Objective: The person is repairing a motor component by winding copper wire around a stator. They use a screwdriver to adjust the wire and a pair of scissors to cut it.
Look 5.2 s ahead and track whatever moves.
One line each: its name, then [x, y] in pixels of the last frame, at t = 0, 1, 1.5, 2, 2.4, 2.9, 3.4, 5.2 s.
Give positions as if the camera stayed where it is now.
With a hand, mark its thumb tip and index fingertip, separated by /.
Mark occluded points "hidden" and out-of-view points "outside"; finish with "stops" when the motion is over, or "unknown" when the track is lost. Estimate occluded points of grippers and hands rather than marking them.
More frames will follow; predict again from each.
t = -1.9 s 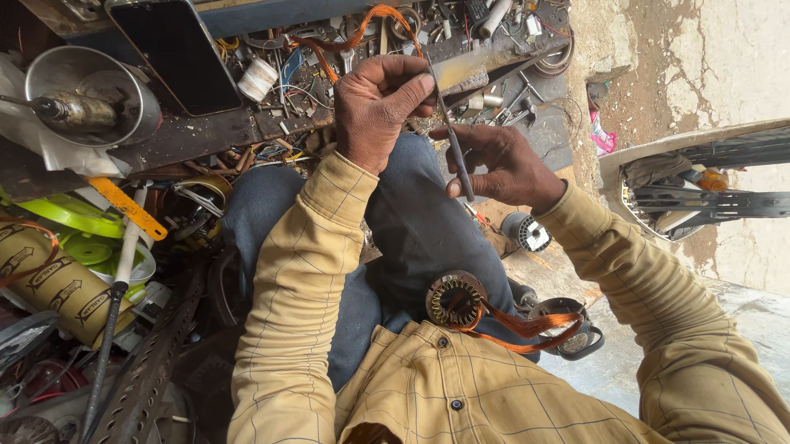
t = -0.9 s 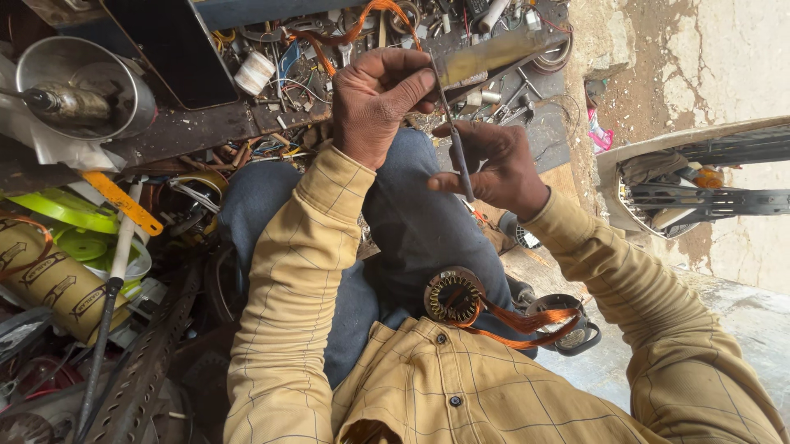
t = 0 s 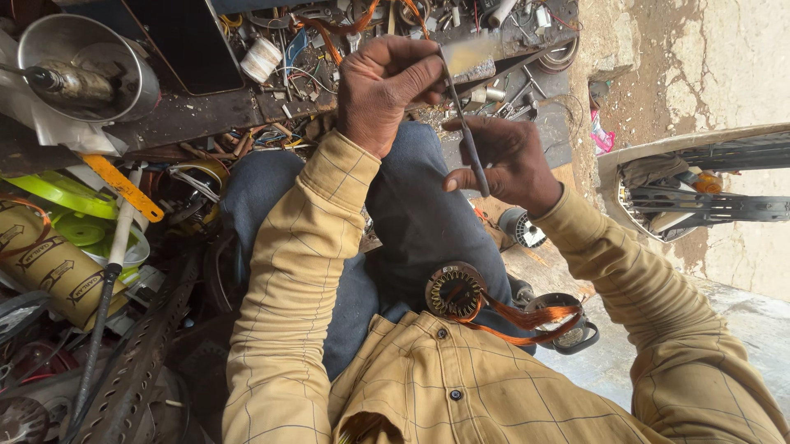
grey-handled scissors: [464, 128] hidden hidden hidden [494, 86] [430, 118] [415, 119] [427, 114]
long yellowish insulation strip: [469, 54] hidden hidden hidden hidden [414, 52] hidden hidden
left hand: [433, 64]/[432, 52] [229, 32]/[218, 20] [249, 32]/[232, 22] [293, 28]/[286, 26] [314, 24]/[319, 33] [383, 49]/[385, 48] [380, 59]/[380, 58] [372, 51]/[370, 62]

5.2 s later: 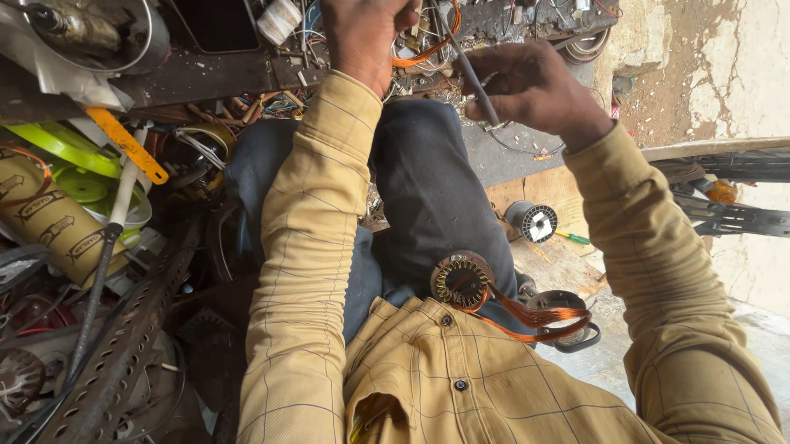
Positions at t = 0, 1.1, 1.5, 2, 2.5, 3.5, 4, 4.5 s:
grey-handled scissors: [464, 62] [454, 38] [451, 34] [466, 41] [518, 77] [489, 43] [490, 34] [526, 41]
right hand: [474, 113]/[459, 63] [459, 85]/[443, 40] [453, 84]/[441, 36] [473, 84]/[465, 38] [516, 115]/[499, 62] [491, 104]/[476, 46] [485, 87]/[476, 37] [511, 86]/[540, 47]

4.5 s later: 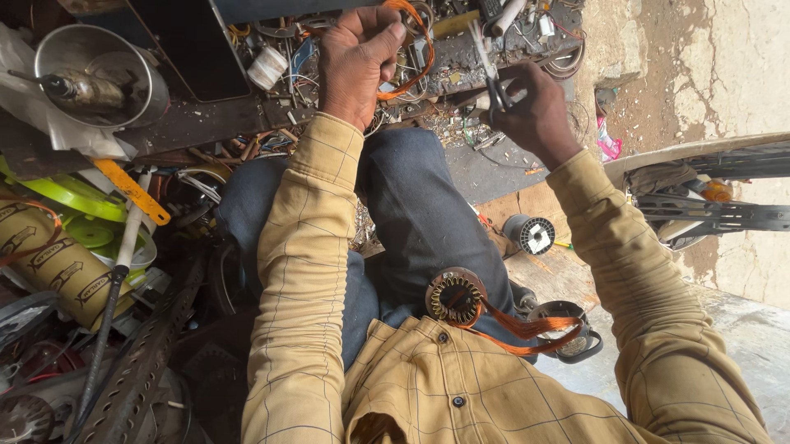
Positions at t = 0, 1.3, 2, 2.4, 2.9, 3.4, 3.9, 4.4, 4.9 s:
grey-handled scissors: [490, 74] [462, 55] [462, 55] [462, 55] [462, 55] [462, 55] hidden hidden hidden
motor stator with copper coils: [456, 297] [456, 297] [456, 297] [456, 297] [456, 297] [456, 297] [456, 297] [415, 308] [424, 270]
small yellow insulation piece: hidden hidden hidden [477, 141] [453, 198] [451, 212] [448, 245] [488, 281] [449, 329]
left hand: [400, 28]/[395, 22] [432, 51]/[433, 47] [446, 33]/[448, 10] [475, 159]/[480, 137] [453, 204]/[447, 192] [442, 214]/[439, 203] [404, 310]/[404, 251] [401, 333]/[423, 277] [403, 274]/[423, 260]
right hand: [482, 114]/[504, 77] [485, 66]/[488, 62] [499, 137]/[499, 125] [486, 152]/[481, 124] [461, 214]/[460, 182] [454, 223]/[459, 206] [460, 249]/[467, 243] [502, 285]/[503, 272] [458, 341]/[466, 326]

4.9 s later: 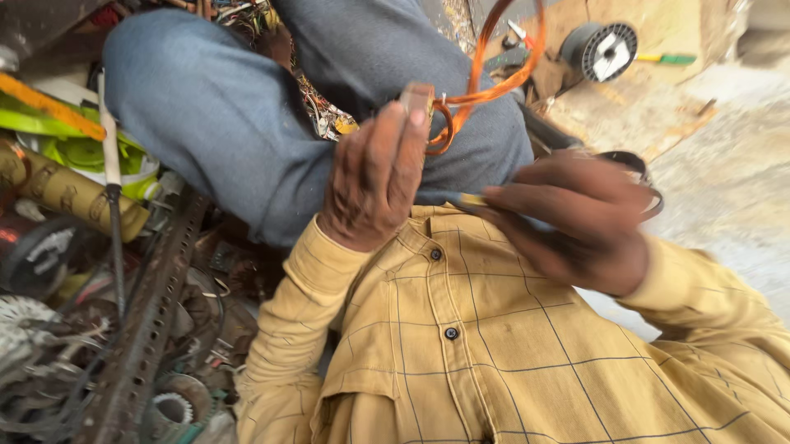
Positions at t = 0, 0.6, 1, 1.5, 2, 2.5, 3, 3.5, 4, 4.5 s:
motor stator with copper coils: [416, 126] [462, 85] [460, 77] [462, 77] [458, 85] [462, 80] stops
small yellow insulation piece: [473, 200] [449, 146] [449, 143] [487, 172] [472, 166] hidden hidden hidden hidden [471, 161]
left hand: [403, 136]/[419, 108] [429, 148]/[430, 136] [428, 147]/[431, 137] [439, 148]/[428, 129] [450, 173]/[434, 131] [452, 168]/[433, 130] [454, 173]/[437, 130] [454, 175]/[433, 122] stops
right hand: [490, 212]/[495, 194] [465, 163]/[470, 142] [462, 163]/[469, 140] [495, 179]/[496, 166] [475, 185]/[482, 153] [446, 170]/[450, 137] [461, 162]/[454, 141] [456, 171]/[457, 140] [473, 191]/[471, 160] [475, 175]/[482, 151]

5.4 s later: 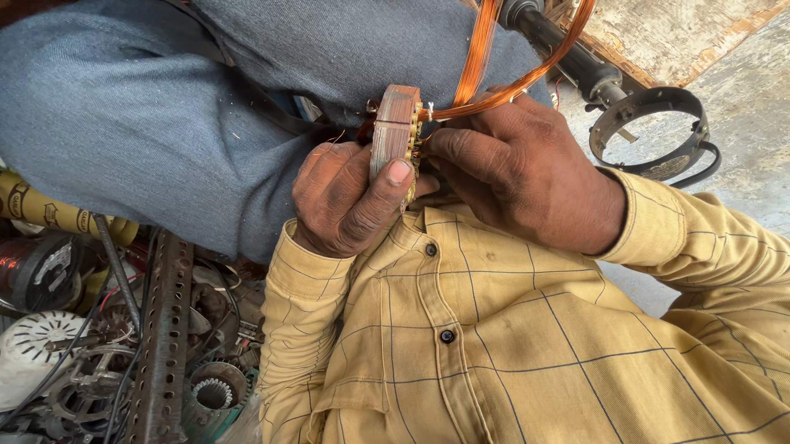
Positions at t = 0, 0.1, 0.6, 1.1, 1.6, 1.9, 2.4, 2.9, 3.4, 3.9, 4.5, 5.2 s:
motor stator with copper coils: [396, 142] [397, 142] [396, 141] [391, 141] [391, 139] [388, 139] [389, 139] [389, 138] [399, 133] [383, 122] [406, 111] [414, 92]
left hand: [424, 179]/[401, 170] [419, 174]/[399, 171] [407, 164]/[398, 167] [428, 180]/[390, 167] [424, 178]/[390, 169] [425, 172]/[386, 162] [431, 175]/[380, 157] [438, 175]/[379, 150] [442, 185]/[393, 127] [437, 191]/[368, 64] [441, 159]/[361, 57] [379, 135]/[406, 113]
right hand: [440, 174]/[429, 142] [444, 179]/[430, 146] [448, 181]/[427, 143] [433, 183]/[422, 145] [429, 188]/[424, 154] [431, 181]/[422, 150] [434, 179]/[421, 152] [426, 165]/[427, 142] [432, 157]/[434, 136] [448, 152]/[418, 132] [455, 185]/[446, 126] [450, 134]/[442, 73]

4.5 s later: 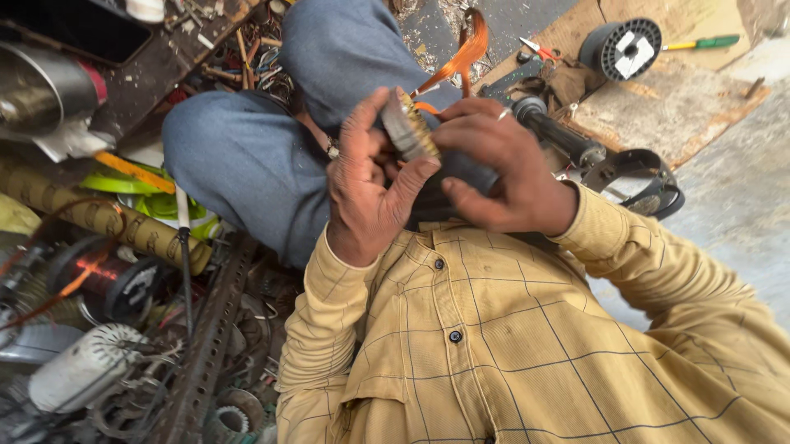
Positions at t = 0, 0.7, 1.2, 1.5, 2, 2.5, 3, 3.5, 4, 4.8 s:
motor stator with copper coils: [409, 127] [416, 118] [414, 113] [421, 107] [425, 103] [426, 97] [418, 82] [406, 53] [407, 59] [401, 68]
left hand: [432, 163]/[381, 91] [390, 151]/[410, 133] [397, 140]/[386, 144] [393, 159]/[396, 132] [402, 137]/[384, 134] [394, 121]/[392, 118] [391, 122]/[391, 108] [377, 107]/[378, 89] [390, 112]/[391, 96] [373, 120]/[378, 100]
right hand: [443, 188]/[436, 138] [439, 146]/[435, 105] [446, 141]/[426, 141] [428, 154]/[421, 132] [432, 150]/[424, 126] [434, 145]/[433, 124] [436, 138]/[440, 120] [418, 113]/[414, 93] [420, 109]/[425, 99] [432, 129]/[416, 115]

